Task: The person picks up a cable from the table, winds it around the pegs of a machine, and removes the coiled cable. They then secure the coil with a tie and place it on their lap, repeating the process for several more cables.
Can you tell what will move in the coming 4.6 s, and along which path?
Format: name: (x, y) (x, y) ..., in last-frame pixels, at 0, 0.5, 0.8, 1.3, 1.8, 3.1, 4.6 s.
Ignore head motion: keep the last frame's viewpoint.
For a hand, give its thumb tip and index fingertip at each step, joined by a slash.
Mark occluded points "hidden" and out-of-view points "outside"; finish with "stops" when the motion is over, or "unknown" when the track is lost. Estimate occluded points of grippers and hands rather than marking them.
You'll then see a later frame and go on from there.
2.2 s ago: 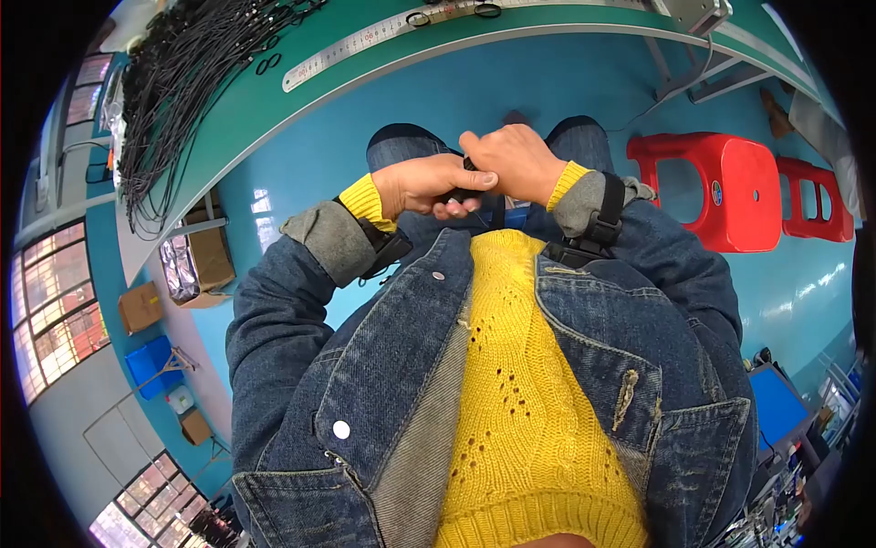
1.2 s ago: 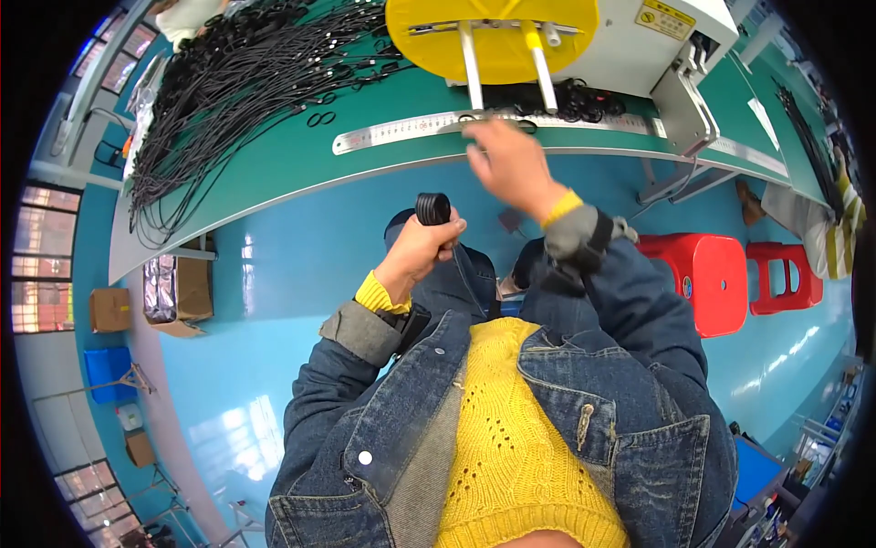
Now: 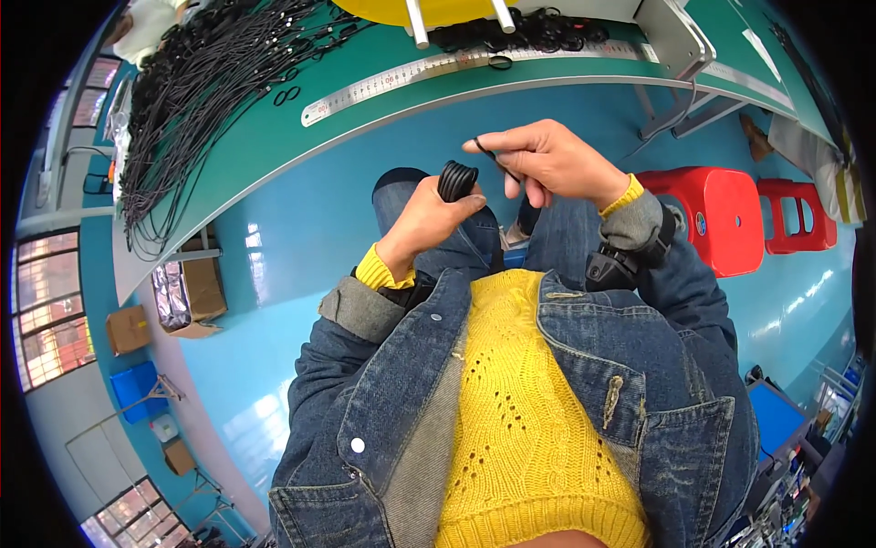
black cable: (457, 181) (479, 189) (469, 187) (476, 194) (481, 187) hidden hidden
black cable: hidden hidden hidden hidden hidden (174, 196) (309, 106)
black elastic band: (490, 155) (486, 222) hidden hidden hidden hidden hidden
left hand: (484, 202)/(477, 203) (500, 219)/(493, 215) (488, 222)/(483, 218) (478, 208)/(494, 204) (489, 209)/(498, 203) (191, 126)/(174, 139) (260, 171)/(259, 156)
right hand: (506, 160)/(474, 143) (479, 199)/(463, 166) (504, 180)/(499, 174) (478, 194)/(479, 193) (501, 179)/(494, 165) (469, 213)/(480, 225) unknown

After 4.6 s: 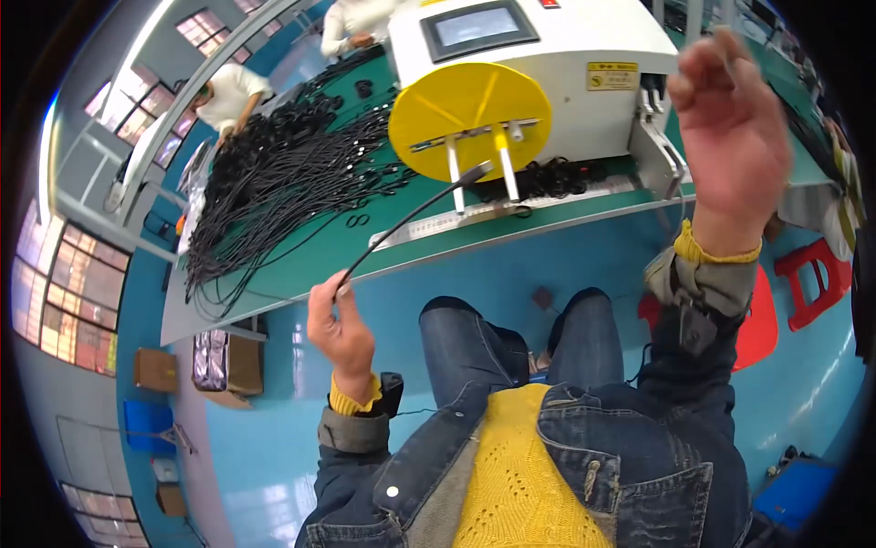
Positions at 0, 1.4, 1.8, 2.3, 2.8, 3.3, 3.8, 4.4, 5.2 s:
black cable: (376, 244) (433, 167) (452, 171) (467, 174) (482, 173) (484, 172) (487, 189) (497, 304) (496, 339)
left hand: (340, 287)/(340, 276) (426, 177)/(426, 171) (425, 186)/(420, 171) (434, 208)/(432, 190) (479, 190)/(460, 155) (480, 188)/(457, 149) (487, 205)/(471, 198) (524, 297)/(521, 306) (523, 331)/(514, 351)
right hand: (753, 72)/(717, 23) (555, 233)/(560, 237) (563, 295)/(569, 297) (556, 301)/(561, 302) (496, 221)/(512, 214) (486, 193)/(510, 133) (484, 208)/(500, 188) (501, 296)/(509, 285) (511, 327)/(511, 318)

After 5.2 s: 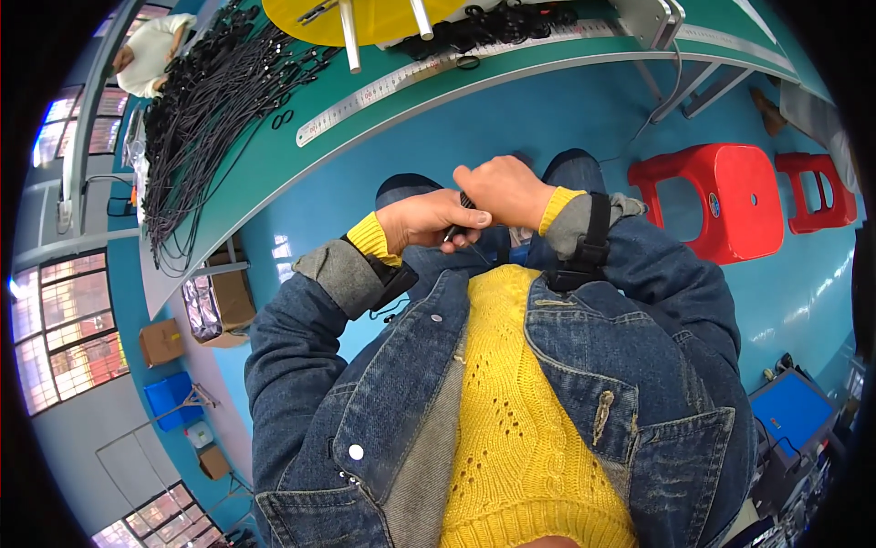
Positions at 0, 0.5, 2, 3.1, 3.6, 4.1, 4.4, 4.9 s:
black cable: (463, 212) (464, 196) (437, 177) (438, 185) (281, 150) hidden hidden hidden
black cable: hidden hidden hidden (226, 158) (226, 158) (255, 140) (226, 133) (262, 95)
black elastic band: (468, 62) (468, 62) (465, 161) hidden hidden hidden hidden hidden
left hand: (490, 202)/(483, 227) (482, 211)/(481, 226) (464, 193)/(463, 194) (469, 208)/(468, 194) (296, 159)/(303, 161) (273, 133)/(261, 132) (238, 128)/(236, 133) (287, 99)/(280, 102)
right hand: (479, 197)/(477, 186) (474, 191)/(478, 186) (476, 176)/(461, 173) (415, 189)/(441, 173) (470, 204)/(484, 214) (222, 272)/(173, 287) (262, 361)/(179, 336) (369, 445)/(266, 406)

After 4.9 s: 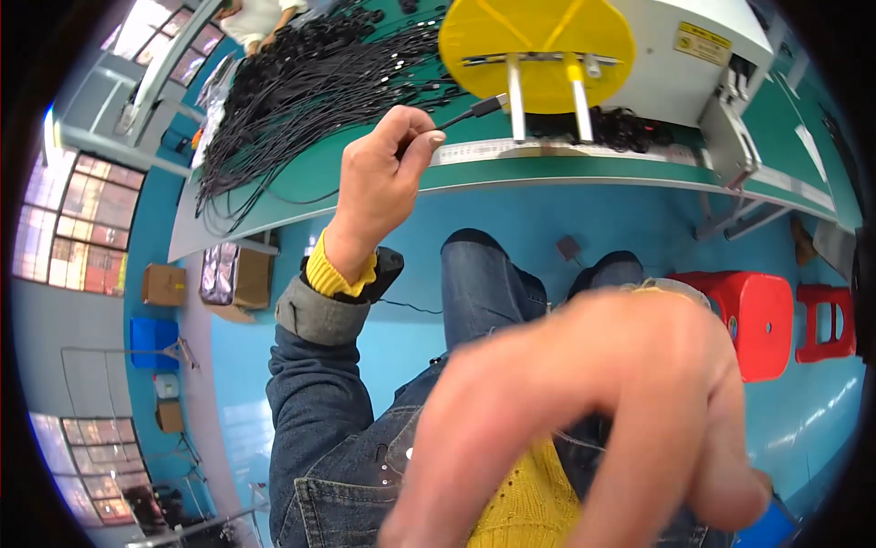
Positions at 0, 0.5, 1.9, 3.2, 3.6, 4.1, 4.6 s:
black cable: (435, 130) (553, 118) (498, 75) (562, 93) (558, 90) (563, 95) (572, 106)
left hand: (433, 137)/(425, 136) (536, 128)/(527, 126) (474, 94)/(471, 77) (535, 121)/(528, 91) (530, 114)/(518, 66) (537, 111)/(520, 75) (547, 131)/(533, 117)
right hand: (534, 459)/(501, 421) (608, 139)/(606, 113) (610, 241)/(612, 242) (564, 124)/(566, 124) (567, 116)/(587, 91) (548, 121)/(573, 74) (554, 125)/(572, 95)

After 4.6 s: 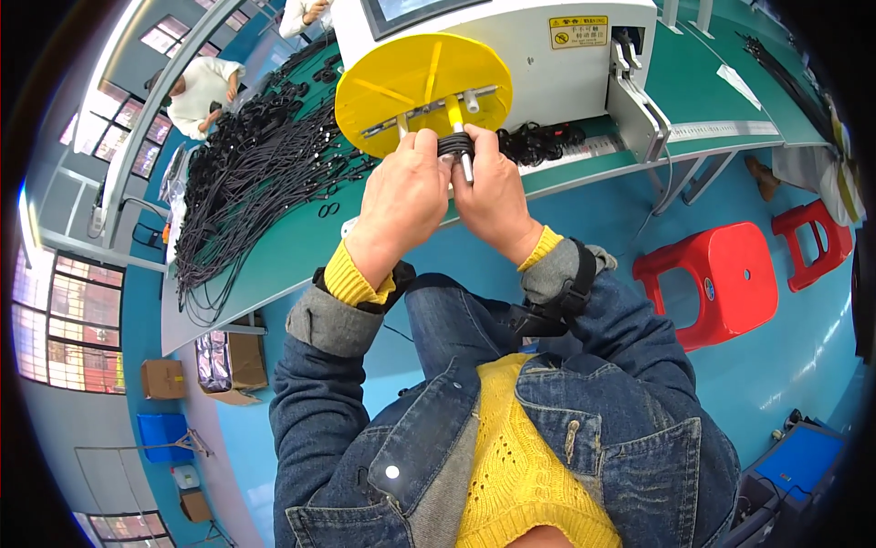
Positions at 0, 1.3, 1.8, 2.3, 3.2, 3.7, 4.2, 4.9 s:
black cable: (452, 147) (489, 303) (483, 312) (424, 339) (378, 301) (481, 294) (468, 294) (476, 302)
black elastic band: (334, 208) (334, 208) (334, 208) (334, 208) (399, 295) (515, 296) (484, 301) hidden
left hand: (448, 171)/(433, 162) (507, 327)/(504, 328) (501, 331)/(493, 334) (439, 354)/(436, 356) (401, 295)/(406, 292) (500, 310)/(497, 306) (474, 301)/(492, 302) (472, 270)/(494, 301)
right hand: (456, 163)/(467, 129) (492, 301)/(489, 295) (487, 310)/(487, 301) (440, 338)/(418, 341) (401, 289)/(406, 297) (517, 311)/(503, 307) (498, 308)/(493, 292) (492, 288)/(497, 276)

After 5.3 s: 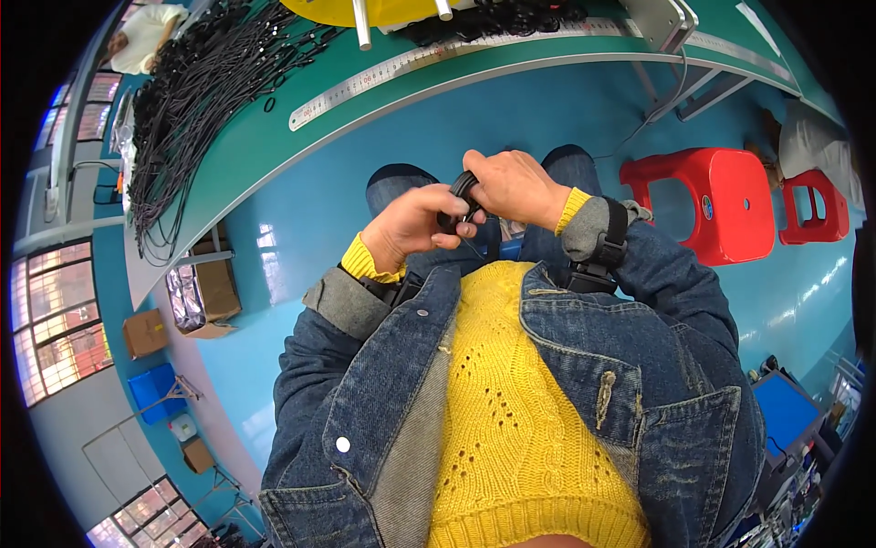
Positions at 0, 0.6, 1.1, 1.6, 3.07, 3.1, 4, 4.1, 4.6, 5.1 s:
black cable: (460, 200) (458, 184) (272, 131) (179, 121) hidden hidden hidden hidden hidden hidden
black cable: hidden hidden hidden hidden (374, 101) (372, 92) outside outside outside outside
left hand: (461, 192)/(481, 200) (479, 214)/(471, 210) (470, 208)/(464, 207) (188, 116)/(182, 114) (320, 113)/(324, 89) (329, 94)/(333, 70) (337, 13)/outside (331, 18)/(330, 6) (335, 31)/(331, 14) (367, 27)/outside
right hand: (474, 184)/(479, 170) (471, 194)/(473, 176) (434, 187)/(455, 182) (468, 210)/(480, 217) (510, 80)/(494, 46) (508, 65)/(495, 31) (523, 53)/(527, 55) (533, 75)/(536, 76) (538, 126)/(540, 128) (525, 105)/(528, 108)

